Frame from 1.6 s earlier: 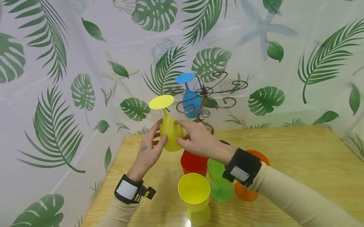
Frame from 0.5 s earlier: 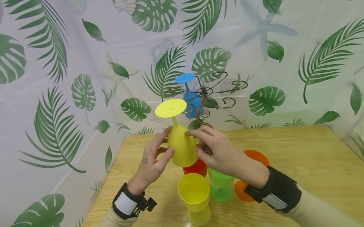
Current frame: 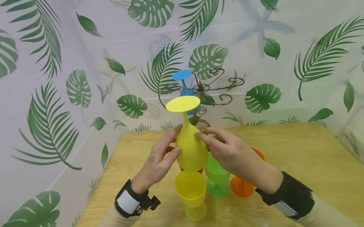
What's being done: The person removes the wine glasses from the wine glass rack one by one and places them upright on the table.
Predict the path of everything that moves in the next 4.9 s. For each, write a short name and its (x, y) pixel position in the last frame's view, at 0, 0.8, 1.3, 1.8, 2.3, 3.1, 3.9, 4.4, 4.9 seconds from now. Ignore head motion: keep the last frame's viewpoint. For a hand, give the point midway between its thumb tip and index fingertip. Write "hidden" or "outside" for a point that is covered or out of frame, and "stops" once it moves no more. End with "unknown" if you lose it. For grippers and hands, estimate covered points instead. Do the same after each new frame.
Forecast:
yellow plastic wine glass: (189, 137) (203, 150) (207, 157) (218, 162) (226, 174) (226, 177) (226, 188) (222, 194) (221, 197)
left hand: (188, 134) (199, 141) (202, 144) (205, 150) (205, 155) (213, 164) (222, 177) (220, 180) (219, 183)
right hand: (206, 140) (211, 154) (215, 158) (219, 167) (226, 173) (229, 172) (230, 184) (227, 186) (225, 188)

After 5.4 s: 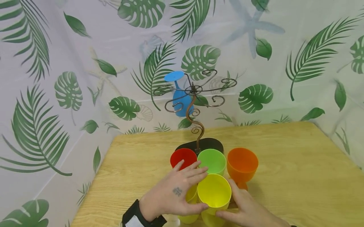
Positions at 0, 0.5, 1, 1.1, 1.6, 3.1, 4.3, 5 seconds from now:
left hand: (212, 182) (208, 175) (186, 146) (183, 141) (177, 120) (186, 99) (190, 96) (193, 98)
right hand: (217, 188) (222, 189) (234, 174) (231, 164) (212, 132) (204, 150) (207, 152) (207, 155)

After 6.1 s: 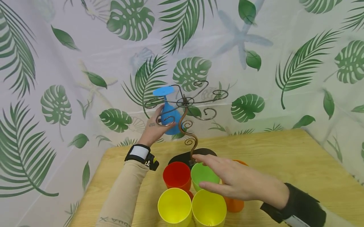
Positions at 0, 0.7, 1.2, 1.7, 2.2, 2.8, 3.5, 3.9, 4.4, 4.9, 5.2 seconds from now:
blue plastic wine glass: (169, 113) (158, 117) (153, 123) (151, 130) (157, 136) (168, 145) (193, 154) (206, 163) (210, 164) (213, 169) (222, 172)
left hand: (177, 113) (165, 116) (160, 121) (158, 130) (162, 136) (173, 143) (194, 150) (206, 155) (209, 153) (211, 155) (215, 159)
right hand: (199, 165) (200, 166) (201, 168) (201, 169) (202, 171) (204, 171) (215, 171) (222, 169) (222, 171) (218, 179) (224, 182)

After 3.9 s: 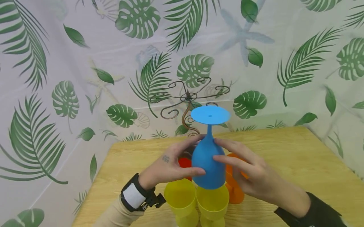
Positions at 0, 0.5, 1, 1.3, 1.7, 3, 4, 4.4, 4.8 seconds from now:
blue plastic wine glass: (209, 154) (212, 155) (215, 159) (224, 161) (232, 159) (254, 179) (247, 194) (247, 198) (245, 200)
left hand: (208, 146) (211, 145) (213, 146) (216, 149) (215, 151) (228, 166) (235, 184) (237, 191) (236, 197)
right hand: (223, 159) (223, 161) (220, 167) (225, 169) (236, 166) (256, 172) (250, 184) (251, 185) (249, 188)

